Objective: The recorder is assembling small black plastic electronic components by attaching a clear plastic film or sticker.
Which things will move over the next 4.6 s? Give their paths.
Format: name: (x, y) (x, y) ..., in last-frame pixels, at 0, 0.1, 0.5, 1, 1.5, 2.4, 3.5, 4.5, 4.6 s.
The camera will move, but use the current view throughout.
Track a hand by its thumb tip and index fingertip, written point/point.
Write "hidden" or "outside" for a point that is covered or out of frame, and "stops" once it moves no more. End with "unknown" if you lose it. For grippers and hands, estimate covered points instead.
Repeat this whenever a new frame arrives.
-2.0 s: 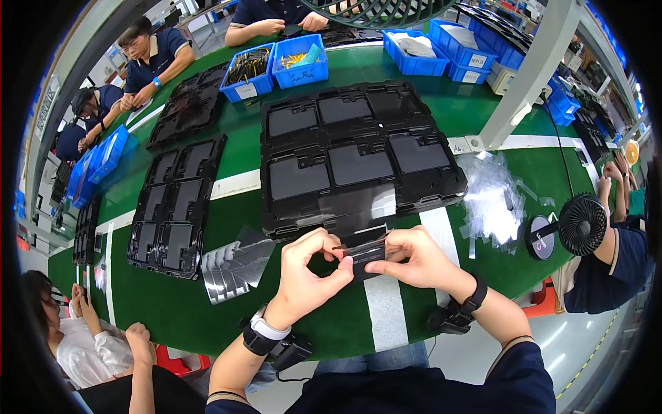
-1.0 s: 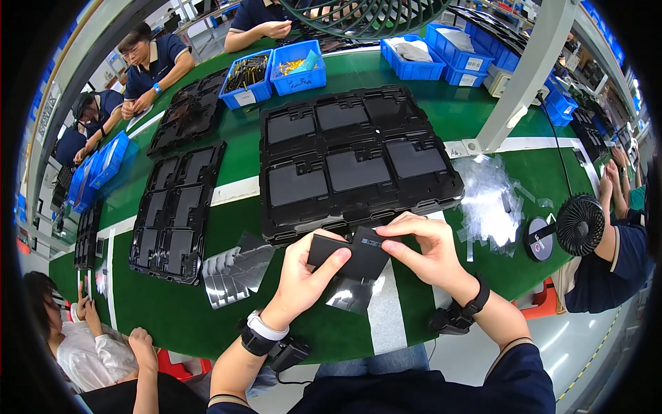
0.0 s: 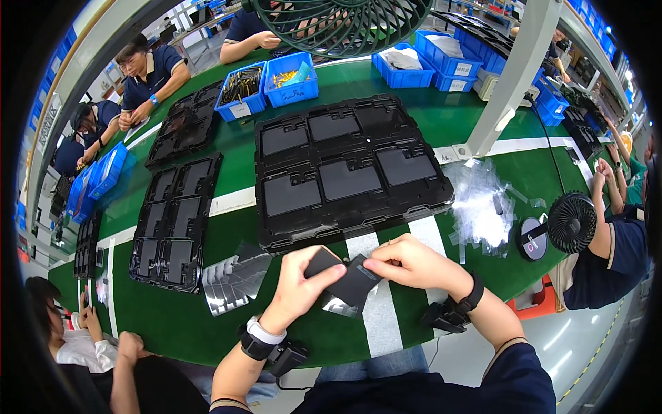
flat black plastic plate: (344, 277) (342, 276) (361, 258) (361, 259) (387, 119) (378, 120) stops
clear film sheet with black stickers: (342, 303) (342, 303) (342, 303) (342, 303) (341, 296) (344, 294) (353, 287) (405, 321) (406, 319)
left hand: (342, 267)/(337, 269) (336, 263)/(333, 267) (327, 246)/(339, 230) (338, 261)/(337, 238) (346, 287)/(349, 264) (345, 297)/(350, 273) (344, 286)/(343, 266) (404, 312)/(409, 292) (407, 314)/(411, 293)
right hand: (371, 266)/(387, 269) (376, 281)/(378, 282) (369, 259)/(366, 247) (367, 262)/(363, 233) (400, 110)/(409, 93) (387, 139)/(389, 118) (459, 252)/(468, 221) (417, 295)/(411, 298) (421, 295)/(414, 298)

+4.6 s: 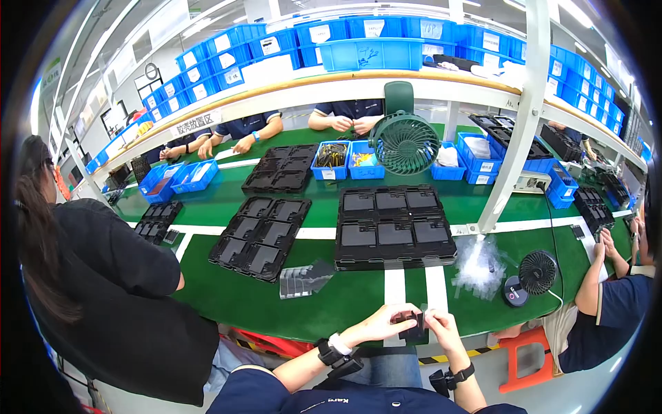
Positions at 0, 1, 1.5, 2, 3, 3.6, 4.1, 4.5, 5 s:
clear film sheet with black stickers: (412, 325) (392, 308) stops
left hand: (413, 324)/(419, 313) (298, 346)/(300, 342) (276, 391)/(277, 393) outside outside outside outside outside outside
right hand: (425, 317)/(421, 319) (463, 312)/(472, 286) (480, 312)/(500, 284) (482, 304)/(487, 283) unknown

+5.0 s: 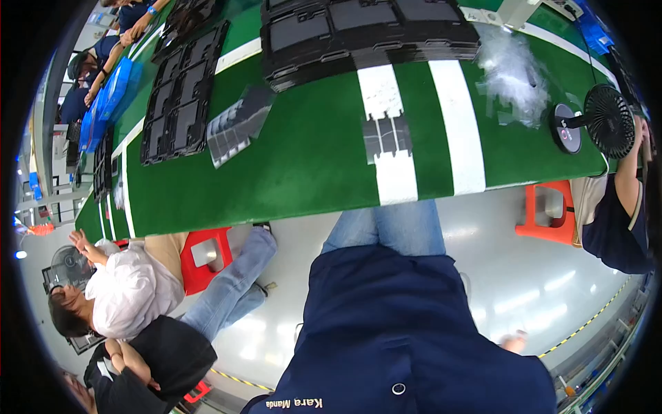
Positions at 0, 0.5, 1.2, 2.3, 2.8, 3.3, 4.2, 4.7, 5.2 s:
flat black plastic plate: outside outside outside outside outside outside (343, 84) (343, 82) (337, 87)
left hand: (261, 369)/(264, 372) (304, 253)/(290, 252) (334, 219)/(334, 219) (390, 115)/(384, 113) (390, 124)/(387, 122) (370, 122)/(364, 117) (326, 80)/(324, 76) (318, 80)/(316, 76) (319, 84)/(315, 81)
right hand: (492, 335)/(501, 327) (494, 278)/(505, 272) (484, 266)/(494, 258) (517, 167)/(515, 160) outside outside (349, 82)/(353, 75) stops

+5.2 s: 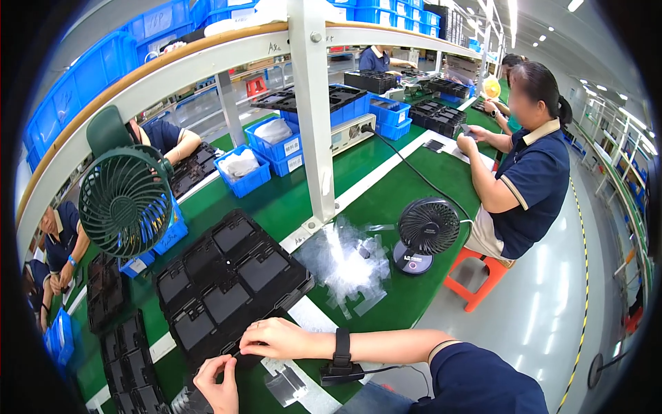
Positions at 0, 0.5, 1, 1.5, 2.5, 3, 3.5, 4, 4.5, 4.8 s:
flat black plastic plate: (242, 362) (258, 359) (283, 375) (335, 371) (328, 374) (270, 356) (246, 364) (250, 364) (258, 371) (262, 371)
clear film sheet with black stickers: (286, 385) (286, 385) (286, 385) (289, 387) (289, 387) (218, 353) (223, 345) (226, 343) (232, 347) (237, 345)
left hand: (230, 359)/(226, 358) (255, 370)/(253, 357) (281, 382)/(278, 370) (297, 391)/(285, 377) (298, 393)/(287, 379) (282, 391)/(271, 373) (248, 365)/(235, 358) (253, 368)/(238, 361) (259, 373)/(245, 361) (261, 372)/(250, 360)
right hand: (245, 352)/(247, 346) (256, 357)/(238, 342) (288, 380)/(264, 358) (361, 390)/(321, 372) (353, 393)/(314, 375) (287, 388)/(254, 344) (259, 349)/(247, 339) (261, 344)/(258, 342) (263, 349)/(259, 352) (263, 354)/(263, 355)

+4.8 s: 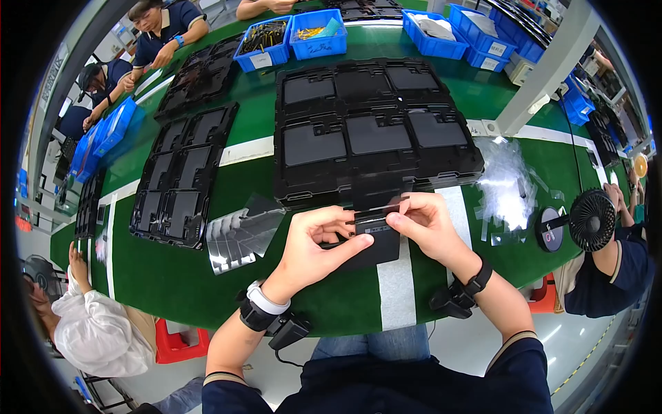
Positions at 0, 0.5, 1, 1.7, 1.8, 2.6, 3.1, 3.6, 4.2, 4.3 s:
flat black plastic plate: (368, 240) (366, 227) (365, 230) (356, 214) (355, 207) (357, 221) (359, 219) (363, 243) (373, 212) (373, 212)
clear film sheet with black stickers: (376, 194) (377, 183) (370, 183) (392, 167) (396, 174) (351, 272) stops
left hand: (365, 239)/(361, 219) (353, 226)/(352, 213) (351, 229)/(352, 216) (344, 209)/(342, 202) (339, 206)/(335, 200) (344, 209)/(341, 206) (345, 208)/(341, 206) (355, 224)/(348, 225) (334, 198)/(355, 213) (338, 202)/(354, 215)
right hand: (385, 220)/(382, 222) (371, 237)/(366, 225) (371, 237)/(364, 222) (406, 193)/(407, 191) (409, 198)/(409, 200) (388, 223)/(379, 196) (392, 211)/(382, 200) (376, 225)/(399, 234) (381, 219)/(377, 211) (380, 217)/(376, 209)

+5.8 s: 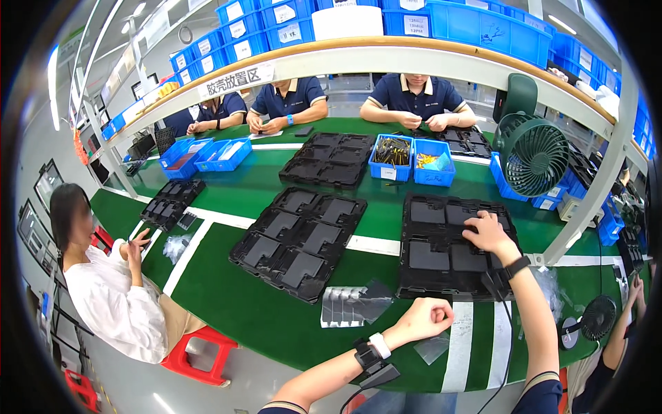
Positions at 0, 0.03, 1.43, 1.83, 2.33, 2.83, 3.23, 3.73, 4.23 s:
clear film sheet with black stickers: (431, 348) (431, 348) (452, 334) (455, 346) (448, 346) stops
left hand: (450, 322)/(452, 318) (447, 326)/(449, 320) (452, 333)/(453, 324) (468, 342)/(471, 335) (482, 365)/(485, 357) (506, 365)/(514, 357) (512, 380)/(523, 358) (502, 375)/(503, 368) (501, 377)/(510, 366)
right hand: (467, 231)/(468, 224) (465, 235)/(465, 225) (477, 310)/(476, 309) (537, 304)/(541, 296) unknown

